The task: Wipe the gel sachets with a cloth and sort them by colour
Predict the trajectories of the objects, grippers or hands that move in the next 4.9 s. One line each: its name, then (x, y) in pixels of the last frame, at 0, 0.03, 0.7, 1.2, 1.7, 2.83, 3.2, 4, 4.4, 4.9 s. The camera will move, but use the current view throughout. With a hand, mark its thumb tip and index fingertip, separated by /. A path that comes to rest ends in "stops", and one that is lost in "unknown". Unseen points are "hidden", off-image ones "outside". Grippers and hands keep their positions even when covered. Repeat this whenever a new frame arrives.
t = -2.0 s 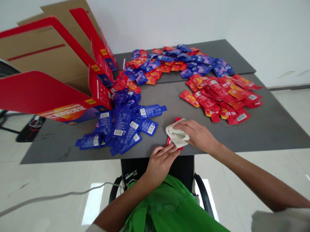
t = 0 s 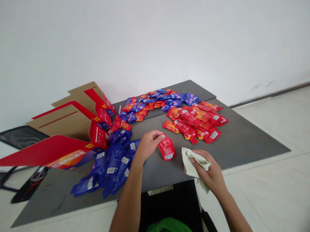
red gel sachet: (166, 148) (166, 142) (206, 93) (206, 114) (205, 115) hidden hidden hidden hidden hidden
blue gel sachet: (135, 146) (135, 146) (135, 146) (135, 146) (135, 146) (135, 146) (143, 143) (141, 136) (104, 150) (107, 155)
left hand: (164, 136)/(166, 137) (164, 131)/(165, 132) (205, 92)/(207, 95) (203, 111)/(203, 114) (206, 113)/(202, 113) (122, 148)/(124, 147) (145, 147)/(144, 140) (138, 139)/(142, 137) (107, 152)/(113, 148) (107, 167)/(113, 155)

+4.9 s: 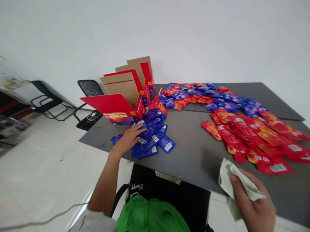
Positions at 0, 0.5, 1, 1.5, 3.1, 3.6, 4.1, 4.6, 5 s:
blue gel sachet: hidden hidden hidden hidden hidden hidden (202, 90) (192, 158) (192, 159)
left hand: (139, 136)/(146, 130) (139, 136)/(146, 133) (139, 135)/(143, 135) (143, 142)/(144, 146) (203, 96)/(202, 92) (199, 95)/(197, 92) (205, 84)/(202, 92) (196, 152)/(191, 141) (194, 165)/(189, 144)

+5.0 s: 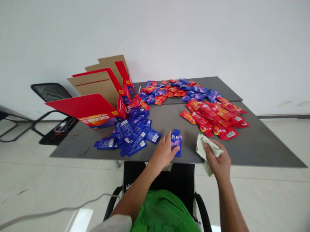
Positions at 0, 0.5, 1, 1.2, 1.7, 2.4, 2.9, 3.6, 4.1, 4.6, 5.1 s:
white cloth: (206, 149) (206, 140) (175, 136) (181, 125) (176, 132) (178, 127) (173, 147) (205, 147) (208, 152) (208, 152) (187, 142)
blue gel sachet: (176, 143) (175, 143) (174, 146) (175, 144) (174, 144) (174, 144) (176, 138) (178, 146) (174, 145) (185, 141) (180, 144)
left hand: (178, 147)/(172, 132) (178, 169)/(181, 161) (174, 165)/(179, 160) (174, 163)/(179, 160) (174, 162)/(179, 161) (173, 163)/(179, 161) (174, 164)/(179, 163) (181, 135)/(176, 129) (182, 137)/(180, 133) (181, 152)/(186, 151) (182, 170)/(185, 161)
right hand: (205, 145)/(208, 141) (202, 137)/(206, 132) (179, 139)/(173, 131) (182, 128)/(179, 120) (179, 134)/(175, 127) (180, 129)/(176, 123) (176, 147)/(170, 139) (205, 144)/(208, 137) (207, 149)/(210, 144) (207, 148)/(210, 145) (190, 143)/(188, 134)

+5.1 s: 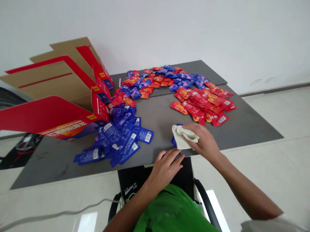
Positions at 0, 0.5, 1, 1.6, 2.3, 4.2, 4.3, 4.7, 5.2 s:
white cloth: (183, 137) (182, 118) (179, 126) (178, 130) (178, 134) (211, 144) stops
blue gel sachet: (175, 139) (179, 136) (179, 137) (179, 139) (178, 141) (196, 99) (196, 98) (196, 96) (196, 95)
left hand: (181, 165)/(183, 156) (178, 159)/(183, 156) (178, 159)/(182, 156) (179, 159)/(183, 157) (179, 159)/(183, 157) (195, 96)/(193, 106) unknown
right hand: (186, 137)/(183, 128) (184, 120)/(180, 112) (181, 127)/(176, 120) (180, 132)/(175, 124) (181, 136)/(175, 127) (211, 141)/(211, 134) stops

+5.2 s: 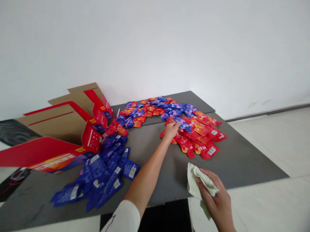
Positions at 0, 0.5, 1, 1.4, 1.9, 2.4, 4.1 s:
blue gel sachet: (183, 124) (130, 132) (104, 146) (110, 159) (113, 159) (109, 158) (108, 158)
left hand: (181, 121)/(181, 128) (130, 128)/(129, 134) (107, 149)/(100, 155) (106, 160)/(104, 162) (110, 159)/(107, 162) (104, 158)/(102, 161) (104, 151)/(106, 151)

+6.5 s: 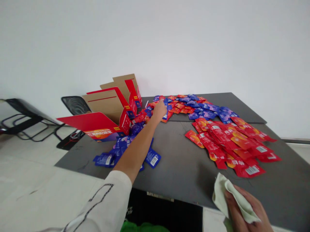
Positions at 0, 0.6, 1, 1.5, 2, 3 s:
white cloth: (231, 198) (230, 197) (231, 197) (227, 193) (175, 177) (187, 148)
blue gel sachet: (165, 110) (183, 169) (182, 172) (182, 173) (182, 163) (181, 173)
left hand: (166, 107)/(164, 104) (187, 159)/(185, 156) (181, 166)/(179, 150) (180, 219)/(184, 202) (178, 205)/(184, 197) (178, 200)/(183, 198)
right hand: (228, 197)/(232, 188) (227, 193)/(232, 186) (227, 193)/(234, 186) (224, 186)/(229, 179) (181, 179)/(174, 169) (189, 151)/(186, 141)

